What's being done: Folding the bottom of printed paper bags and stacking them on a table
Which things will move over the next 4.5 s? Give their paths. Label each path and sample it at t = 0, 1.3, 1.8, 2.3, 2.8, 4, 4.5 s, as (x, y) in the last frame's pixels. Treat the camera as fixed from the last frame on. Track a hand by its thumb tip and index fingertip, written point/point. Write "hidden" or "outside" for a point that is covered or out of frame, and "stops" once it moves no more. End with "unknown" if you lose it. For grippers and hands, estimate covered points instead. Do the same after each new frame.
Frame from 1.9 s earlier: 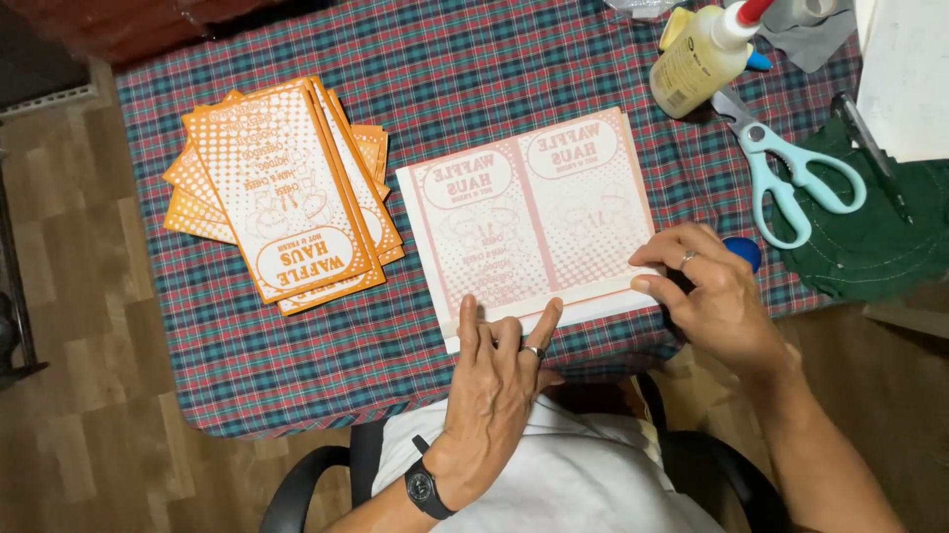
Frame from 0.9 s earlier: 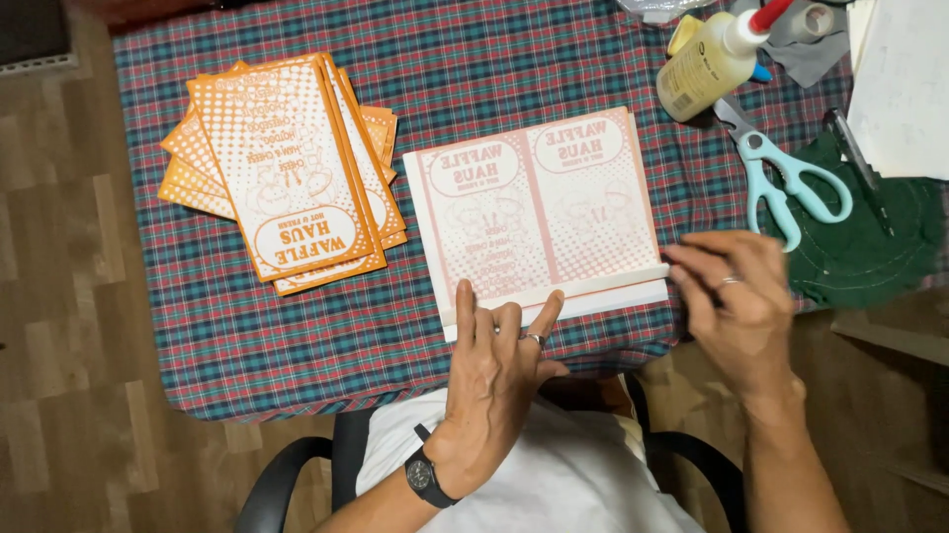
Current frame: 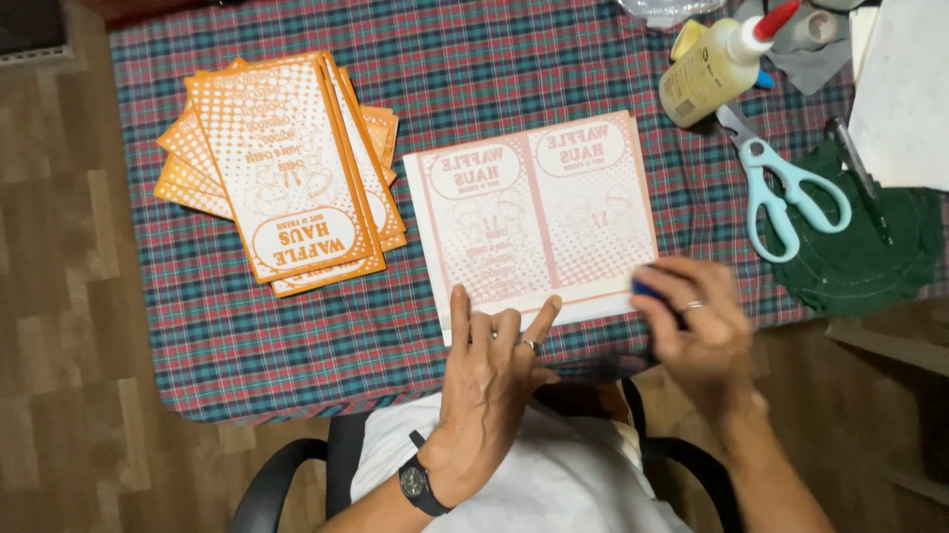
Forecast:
small round jar with blue lid: (652, 292) (504, 312) (416, 326) (389, 327) (362, 328) stops
orange-printed Waffle Haus paper bag: (537, 216) (534, 223) (537, 221) (539, 223) (536, 224) (512, 248) (518, 244)
left hand: (553, 377)/(556, 295) (547, 351)/(515, 295) (428, 337)/(411, 310) (412, 335)/(397, 306) (444, 332)/(441, 342) (535, 359)/(528, 364) (524, 347)/(542, 375)
right hand: (635, 292)/(641, 273) (526, 333)/(539, 303) (543, 313)/(542, 305) (543, 315)/(543, 308) (539, 317)/(536, 308) (613, 316)/(602, 312) (628, 341)/(618, 333)

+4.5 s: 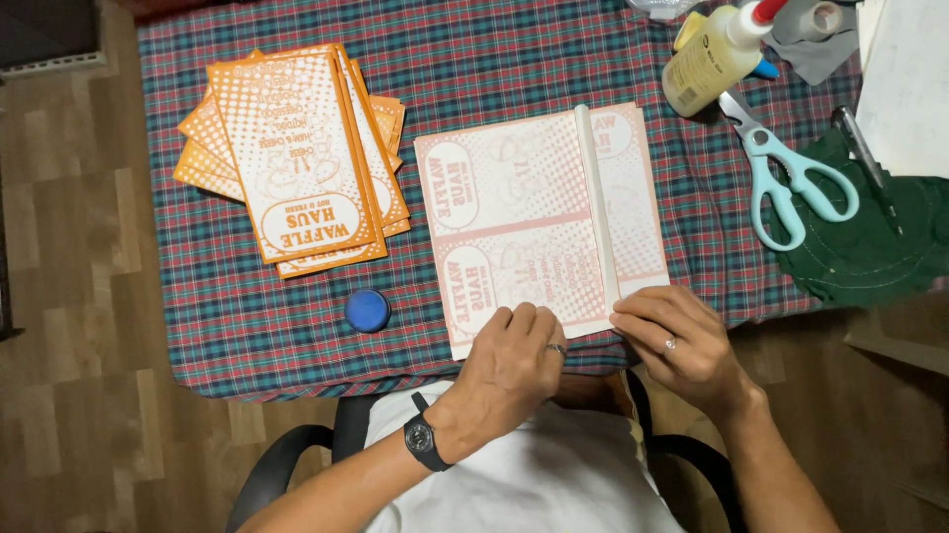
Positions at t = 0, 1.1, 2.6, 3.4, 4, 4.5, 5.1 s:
left hand: (524, 332)/(541, 359) (599, 324)/(594, 325) (603, 324)/(584, 330) (593, 317)/(576, 332) (493, 343)/(478, 350) (480, 339)/(465, 355) (460, 341)/(463, 338)
right hand: (627, 325)/(616, 317) (617, 317)/(611, 316) (619, 325)/(630, 337) (636, 358)/(615, 349) (598, 361)/(571, 344) (597, 363)/(571, 343) (607, 355)/(575, 339)

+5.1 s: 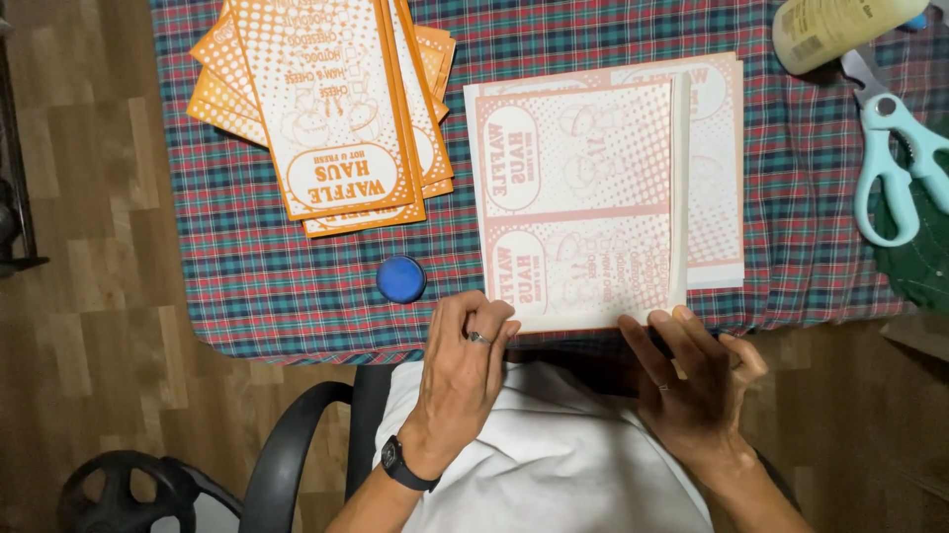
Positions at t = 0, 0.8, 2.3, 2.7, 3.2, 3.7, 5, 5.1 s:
small round jar with blue lid: (400, 278) (398, 280) (554, 334) (566, 354) (616, 339) (675, 346) (664, 81) (676, 75)
orange-printed Waffle Haus paper bag: (581, 212) (583, 211) (581, 206) (583, 214) (586, 216) (582, 212) (531, 221) (531, 224)
left hand: (504, 321)/(507, 317) (426, 290)/(420, 261) (581, 347)/(584, 325) (593, 364)/(608, 338) (596, 356)/(597, 334) (587, 350)/(593, 331) (613, 341)/(620, 339) (578, 344)/(627, 345)
right hand: (659, 344)/(627, 324) (644, 352)/(602, 332) (645, 356)/(656, 316) (664, 358)/(657, 321) (589, 345)/(611, 327) (651, 346)/(677, 336) (629, 87)/(660, 62) (656, 80)/(672, 49)

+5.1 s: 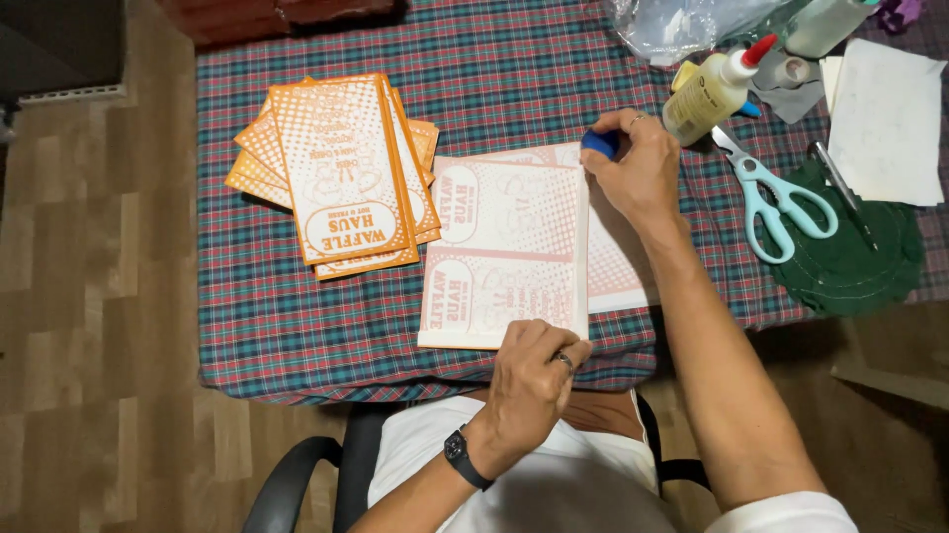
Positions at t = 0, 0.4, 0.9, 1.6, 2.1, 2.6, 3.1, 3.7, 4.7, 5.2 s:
orange-printed Waffle Haus paper bag: (506, 256) (511, 284) (494, 303) (527, 298) (531, 318) (535, 327) (547, 326) (567, 296) (547, 250) (546, 250)
left hand: (553, 354)/(591, 345) (574, 354)/(590, 353) (572, 281)/(571, 245) (559, 257)/(557, 250) (543, 248)/(538, 246) (544, 263)/(539, 256) (556, 274)/(551, 261) (586, 240)/(579, 234) (496, 343)/(523, 323) (519, 339)/(518, 330)
right hand: (588, 152)/(596, 131) (597, 233)/(602, 275) (579, 303)/(567, 294) (596, 344)/(598, 328) (621, 358)/(621, 328) (629, 340)/(628, 333) (632, 333)/(633, 313) (628, 294)/(643, 279) (592, 329)/(582, 328) (601, 327)/(582, 330)

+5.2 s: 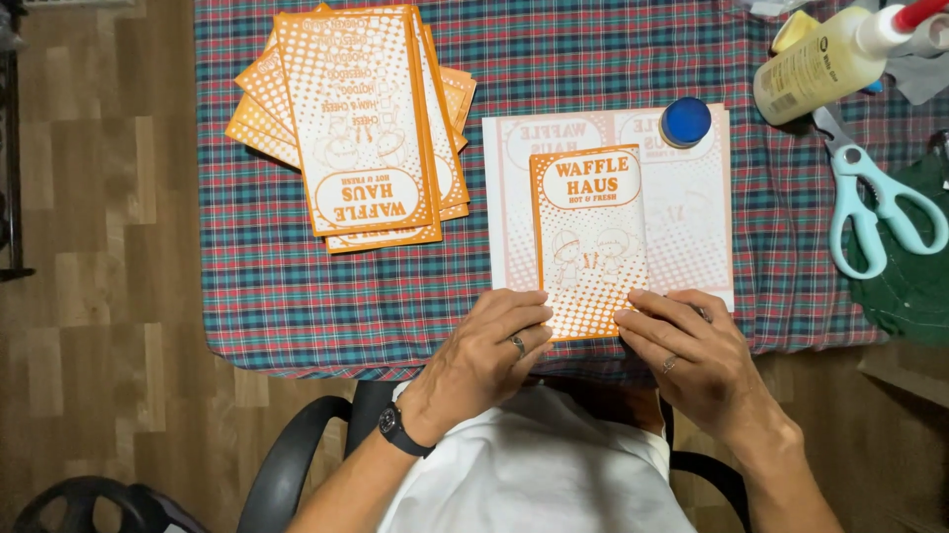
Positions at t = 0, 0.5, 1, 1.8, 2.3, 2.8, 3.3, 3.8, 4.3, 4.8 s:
small round jar with blue lid: (685, 123) (685, 123) (685, 123) (713, 133) (716, 301) (643, 224) (616, 232) (671, 117) (685, 296) (741, 294)
left hand: (548, 342)/(549, 335) (548, 314)/(543, 331) (550, 322)/(562, 277) (551, 321)/(563, 279) (551, 319)/(566, 279) (529, 324)/(555, 351) (560, 331)/(561, 265) (557, 324)/(562, 265) (558, 326)/(561, 262) (545, 326)/(570, 298)
right hand: (642, 335)/(620, 336) (635, 339)/(616, 335) (634, 338)/(617, 335) (678, 135)/(703, 129) (698, 315)/(714, 304) (633, 234)/(640, 224) (609, 248)/(611, 247) (632, 121)/(659, 106) (682, 318)/(684, 323) (726, 301)/(733, 299)

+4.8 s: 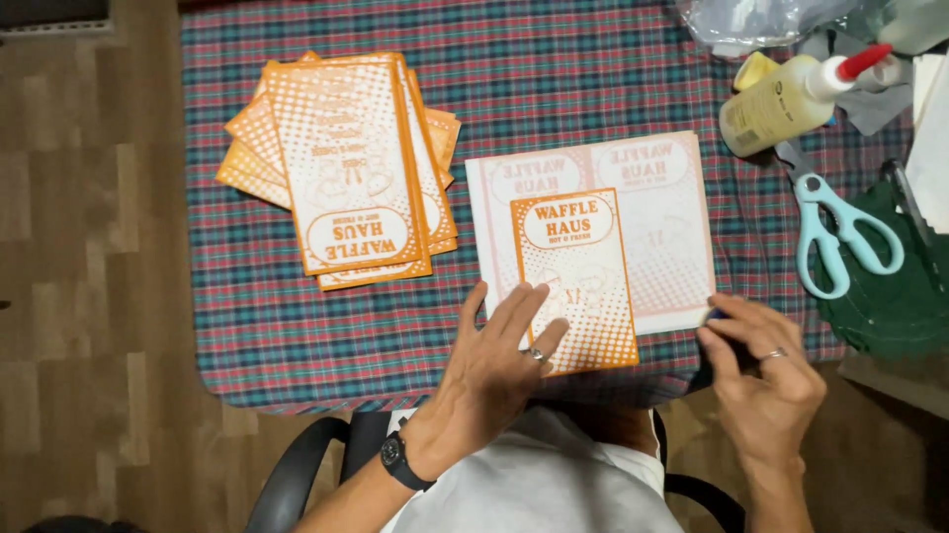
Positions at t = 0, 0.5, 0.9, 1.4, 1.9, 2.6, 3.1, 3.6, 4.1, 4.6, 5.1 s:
small round jar with blue lid: (716, 321) (739, 324) (763, 313) (784, 302) (802, 296) stops
orange-printed Waffle Haus paper bag: (574, 281) (575, 326) (434, 214) (336, 162) stops
thin stack of unfolded printed sheets: (590, 241) (590, 241) (590, 241) (590, 241) (600, 239) (631, 210) (638, 222) (643, 228) (657, 167) (616, 179) (615, 179)
left hand: (534, 354)/(557, 327) (577, 466)/(562, 380) (364, 225)/(332, 202) (462, 250)/(448, 214) (525, 291)/(496, 242) (518, 246)/(498, 224) (505, 263)/(460, 238) (543, 263)/(518, 233) (560, 174)/(524, 150) outside outside
right hand: (704, 325)/(710, 323) (659, 405)/(643, 387) (700, 302)/(711, 275) (775, 305)/(771, 270) (683, 258)/(716, 232) (745, 275)/(785, 254) (716, 258)/(749, 269) (689, 260)/(717, 251) (700, 223)/(724, 213) (679, 231)/(691, 223) (682, 232)/(693, 216)

